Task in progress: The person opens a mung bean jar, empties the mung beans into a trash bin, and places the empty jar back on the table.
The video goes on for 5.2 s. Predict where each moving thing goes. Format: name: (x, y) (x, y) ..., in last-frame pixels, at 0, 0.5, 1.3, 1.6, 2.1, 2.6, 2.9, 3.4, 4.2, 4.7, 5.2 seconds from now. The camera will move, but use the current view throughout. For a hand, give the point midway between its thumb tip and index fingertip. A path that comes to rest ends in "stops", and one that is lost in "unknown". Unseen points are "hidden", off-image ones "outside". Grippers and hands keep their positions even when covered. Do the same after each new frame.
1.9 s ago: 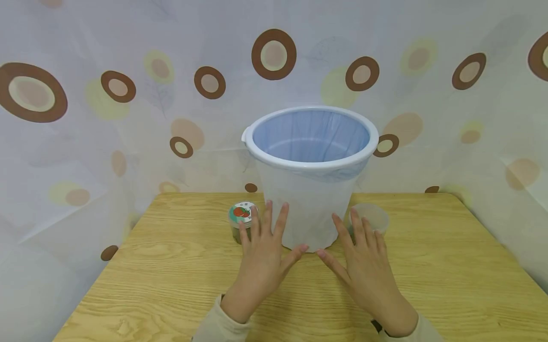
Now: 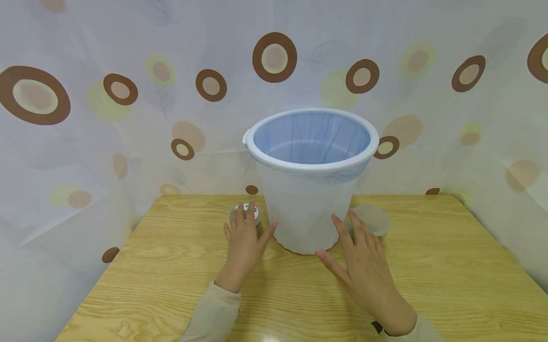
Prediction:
clear plastic jar of mung beans: (246, 230) (246, 230) (246, 230) (246, 230) (246, 230) (246, 230) (249, 230) (249, 230) (248, 231) (243, 233) (254, 255)
round jar lid with tomato label: (244, 215) (244, 215) (244, 215) (244, 215) (244, 215) (244, 215) (245, 215) (245, 215) (246, 215) (242, 215) (255, 233)
left hand: (271, 211) (266, 212) (263, 215) (262, 216) (261, 217) (256, 215) (256, 215) (254, 215) (254, 216) (251, 217) (263, 235)

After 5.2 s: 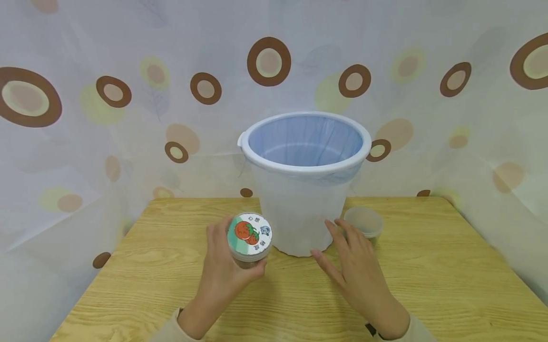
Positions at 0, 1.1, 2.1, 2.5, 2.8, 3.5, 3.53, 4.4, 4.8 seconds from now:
clear plastic jar of mung beans: (249, 255) (291, 276) (296, 279) stops
round jar lid with tomato label: (250, 235) (299, 263) (305, 266) (308, 266) stops
left hand: (258, 237) (300, 266) (307, 270) (309, 273) stops
right hand: (323, 234) (304, 254) (304, 262) (306, 261) stops

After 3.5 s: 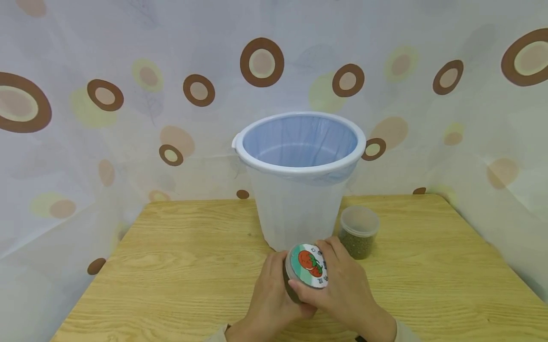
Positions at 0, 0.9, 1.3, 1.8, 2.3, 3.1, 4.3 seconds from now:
right hand: (306, 261) (307, 261) (305, 262) (300, 271) (298, 265) (301, 252) (305, 260)

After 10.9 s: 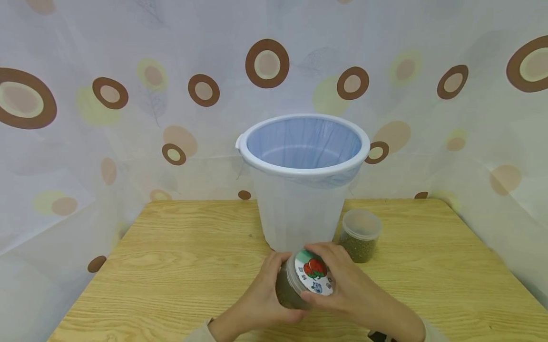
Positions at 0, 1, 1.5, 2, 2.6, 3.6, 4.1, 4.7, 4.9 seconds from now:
clear plastic jar of mung beans: (296, 283) (296, 295) (296, 296) (294, 299) (292, 289) (270, 265) (264, 259) stops
round jar lid with tomato label: (313, 274) (317, 285) (318, 286) (318, 288) (318, 277) (315, 269) (307, 272) (303, 282) (301, 283)
left hand: (310, 279) (310, 290) (309, 290) (307, 291) (303, 283) (278, 256) (272, 250) unknown
right hand: (308, 266) (313, 282) (312, 283) (316, 286) (317, 270) (315, 261) (308, 264) (305, 275) (303, 276)

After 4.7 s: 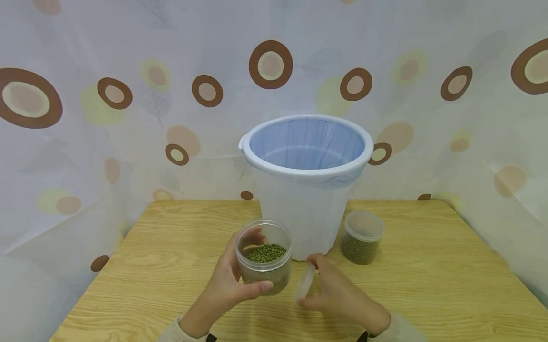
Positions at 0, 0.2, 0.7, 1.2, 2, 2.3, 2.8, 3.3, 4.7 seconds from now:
round jar lid with tomato label: (306, 283) (304, 284) (299, 286) (295, 287) (290, 288) (286, 286) stops
right hand: (307, 276) (306, 277) (301, 280) (298, 280) (291, 282) (286, 281) (285, 274) stops

